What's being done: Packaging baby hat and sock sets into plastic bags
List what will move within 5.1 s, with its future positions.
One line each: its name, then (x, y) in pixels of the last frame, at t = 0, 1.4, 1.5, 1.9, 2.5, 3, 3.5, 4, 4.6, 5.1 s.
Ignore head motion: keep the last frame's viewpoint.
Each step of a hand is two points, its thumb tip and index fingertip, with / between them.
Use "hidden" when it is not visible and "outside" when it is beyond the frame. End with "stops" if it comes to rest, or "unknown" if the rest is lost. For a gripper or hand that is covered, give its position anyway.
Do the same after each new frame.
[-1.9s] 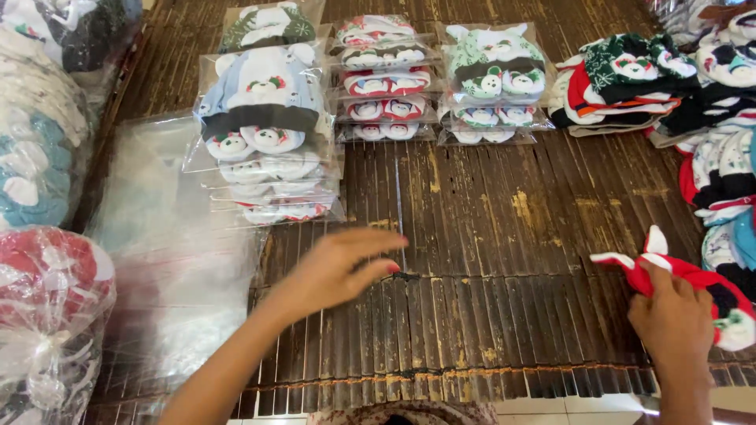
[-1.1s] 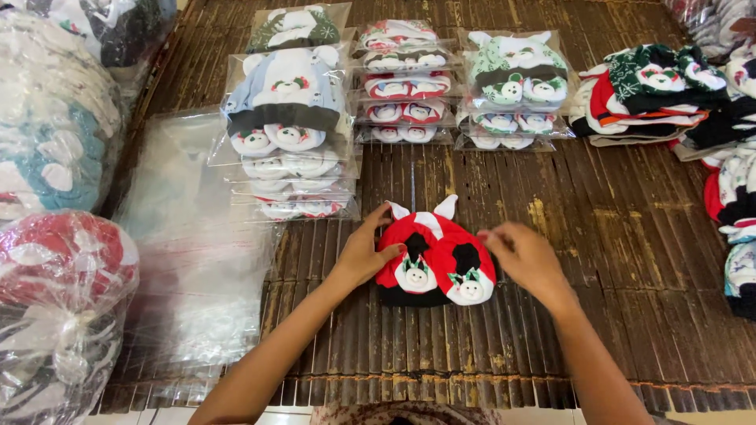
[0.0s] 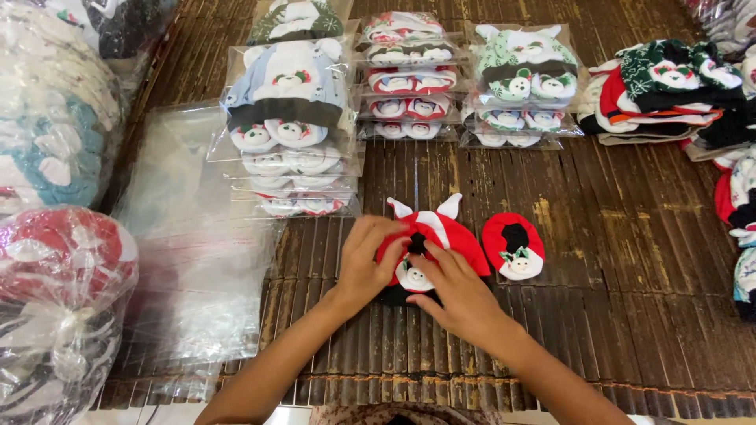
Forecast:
red baby sock with white animal face: (413, 262) (424, 301) (424, 300) (429, 295) (421, 298) (420, 307) (424, 314) (436, 318) stops
left hand: (406, 239)/(408, 227) (435, 279)/(449, 246) (438, 284)/(444, 252) (420, 273)/(436, 257) (421, 273)/(440, 253) (424, 273)/(440, 249) (422, 269)/(424, 238) (425, 270)/(430, 243) (432, 307)/(428, 288) (456, 304)/(454, 284)
right hand: (413, 297)/(411, 259) (413, 312)/(426, 288) (416, 321)/(428, 288) (450, 313)/(447, 289) (432, 308)/(428, 297) (432, 324)/(427, 304) (439, 333)/(431, 314) (460, 311)/(453, 300) (480, 281)/(473, 272) (518, 260)/(499, 239)

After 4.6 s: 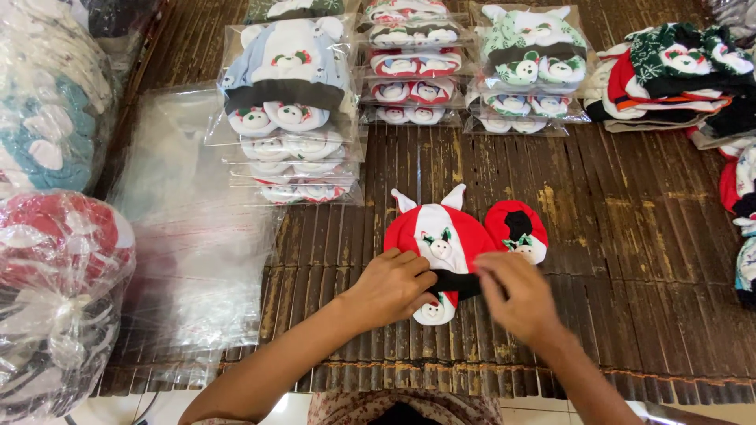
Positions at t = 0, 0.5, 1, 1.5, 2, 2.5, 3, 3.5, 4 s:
red baby sock with white animal face: (517, 230) (511, 224) (469, 282) (469, 281) (468, 296) (474, 294) (469, 295) (479, 299) (470, 296)
left hand: (433, 297)/(429, 279) (457, 295)/(455, 275) (443, 250)/(447, 253) (459, 268)/(463, 260) (440, 293)/(469, 264) (429, 293)/(458, 262) (439, 291)/(464, 277) (441, 293)/(467, 275) (427, 288)/(437, 279)
right hand: (481, 272)/(474, 263) (520, 251)/(501, 229) (487, 314)/(473, 293) (455, 302)/(451, 284) (464, 323)/(469, 291) (487, 285)/(482, 260) (476, 310)/(469, 289) (479, 317)/(468, 303) (508, 300)/(495, 285)

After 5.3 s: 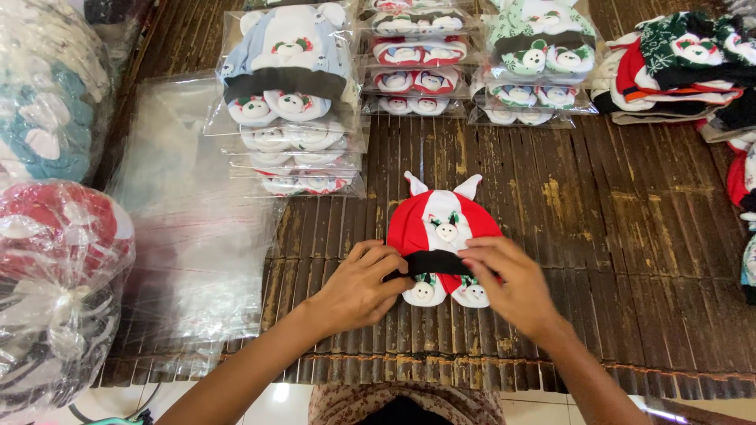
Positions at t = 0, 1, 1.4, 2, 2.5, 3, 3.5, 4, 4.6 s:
red baby sock with white animal face: (424, 289) (424, 289) (424, 289) (444, 291) (438, 290) (433, 276) (432, 275) (425, 272) (425, 272)
red baby sock with white animal face: (470, 290) (470, 290) (470, 290) (469, 291) (464, 291) (464, 275) stops
left hand: (399, 282)/(401, 286) (403, 275)/(413, 270) (415, 284)/(414, 283) (417, 295)/(441, 277) (421, 290)/(438, 269) (432, 270)/(437, 245) (433, 262)/(431, 256) (370, 253)/(376, 249) (202, 215)/(204, 215)
right hand: (474, 265)/(462, 260) (480, 277)/(473, 272) (477, 274)/(471, 271) (472, 294)/(480, 283) (459, 293)/(458, 275) (471, 265)/(465, 264) (467, 240)/(465, 235) (466, 267)/(466, 262) (461, 255)/(463, 253)

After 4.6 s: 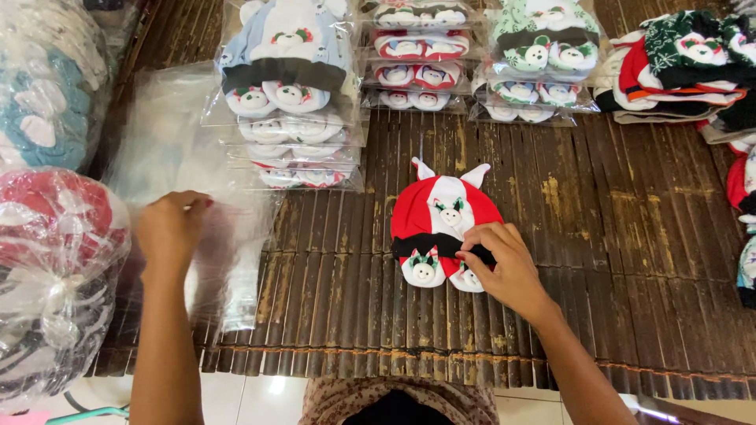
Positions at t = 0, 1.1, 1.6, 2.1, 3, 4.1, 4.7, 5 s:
red and white baby hat with ears: (448, 217) (452, 219) (452, 219) (453, 215) (483, 286) (474, 279) stops
red baby sock with white animal face: (423, 269) (423, 269) (423, 269) (423, 269) (467, 349) (470, 337) stops
red baby sock with white animal face: (468, 276) (473, 274) (473, 274) (473, 274) (524, 342) (527, 324) stops
clear plastic bag: (195, 242) (468, 189) (436, 131) (430, 141) (428, 178) stops
left hand: (203, 208)/(205, 208) (431, 256)/(447, 245) (419, 207)/(427, 206) (428, 210)/(435, 199) (451, 262)/(447, 244) (467, 234)/(490, 203) (466, 227)/(489, 205) (459, 223)/(473, 200)
right hand: (462, 254)/(465, 252) (487, 222)/(478, 224) (499, 211)/(504, 206) (464, 218)/(467, 205) (503, 294)/(509, 252) (454, 285)/(450, 251) (478, 220)/(481, 191) (494, 214)/(499, 202)

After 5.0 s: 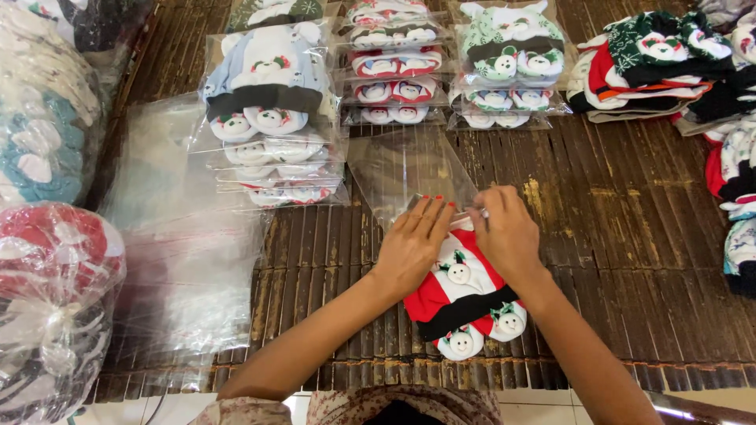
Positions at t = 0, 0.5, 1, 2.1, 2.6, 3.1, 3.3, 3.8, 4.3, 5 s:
red and white baby hat with ears: (458, 277) (458, 277) (458, 277) (462, 282) (464, 259) (459, 244) (473, 242) (460, 242) (457, 236) (452, 249)
red baby sock with white animal face: (459, 341) (459, 341) (459, 341) (455, 345) (456, 320) (459, 308) (465, 306) (456, 307) (468, 296) (438, 310)
red baby sock with white animal face: (506, 321) (506, 321) (506, 321) (502, 328) (497, 302) (494, 294) (507, 292) (493, 292) (499, 278) (496, 298)
clear plastic bag: (410, 183) (410, 178) (423, 172) (418, 188) (422, 198) (432, 203) (448, 206) (436, 205) (442, 209) (445, 219)
left hand: (440, 228)/(451, 204) (425, 222)/(429, 225) (414, 223)/(419, 223) (440, 267)/(452, 229) (442, 259)/(456, 227) (460, 284)/(479, 244) (455, 268)/(474, 234) (468, 261)/(488, 232) (485, 278)/(492, 235) (444, 271)/(482, 244)
right hand: (476, 216)/(478, 204) (453, 233)/(468, 188) (483, 224)/(478, 217) (496, 304)/(516, 298) (498, 277)/(508, 259) (499, 267)/(502, 245) (513, 263)/(511, 252) (496, 259)/(503, 243) (512, 280)/(515, 248) (457, 327)/(456, 296)

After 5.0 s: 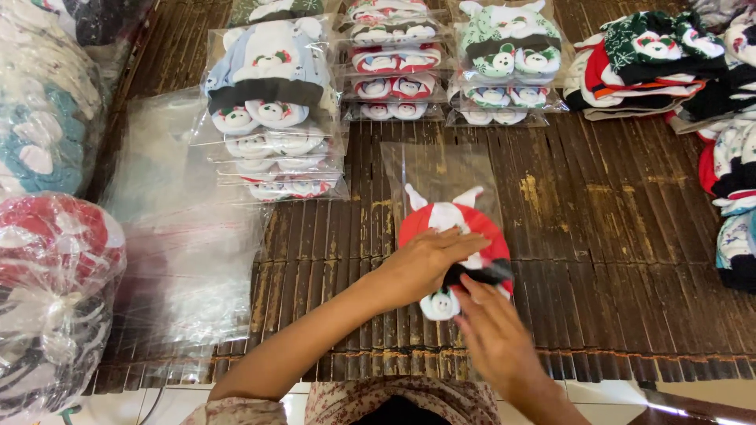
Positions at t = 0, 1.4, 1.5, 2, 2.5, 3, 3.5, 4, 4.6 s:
red and white baby hat with ears: (454, 244) (442, 201) (441, 200) (440, 195) (442, 193) (442, 194) (443, 193) (441, 193) (442, 184)
red baby sock with white animal face: (439, 305) (414, 248) (414, 248) (416, 245) (418, 241) (423, 242) (425, 242) (422, 243) (422, 217)
red baby sock with white animal face: (497, 292) hidden hidden (473, 238) (472, 236) (469, 240) (470, 240) (467, 242) (472, 218)
left hand: (445, 266)/(483, 239) (480, 285)/(496, 264) (479, 288)/(499, 264) (457, 280)/(469, 259) (400, 226)/(410, 204) (392, 230)/(405, 196) (396, 255)/(394, 253) (386, 253)/(384, 253) (384, 229)/(386, 228)
right hand: (457, 322)/(457, 291) (413, 255)/(422, 213) (414, 254)/(421, 213) (434, 286)/(442, 243) (419, 282)/(432, 230) (433, 337)/(426, 290) (509, 241)/(503, 248) (519, 240)/(511, 250) (523, 223)/(514, 224)

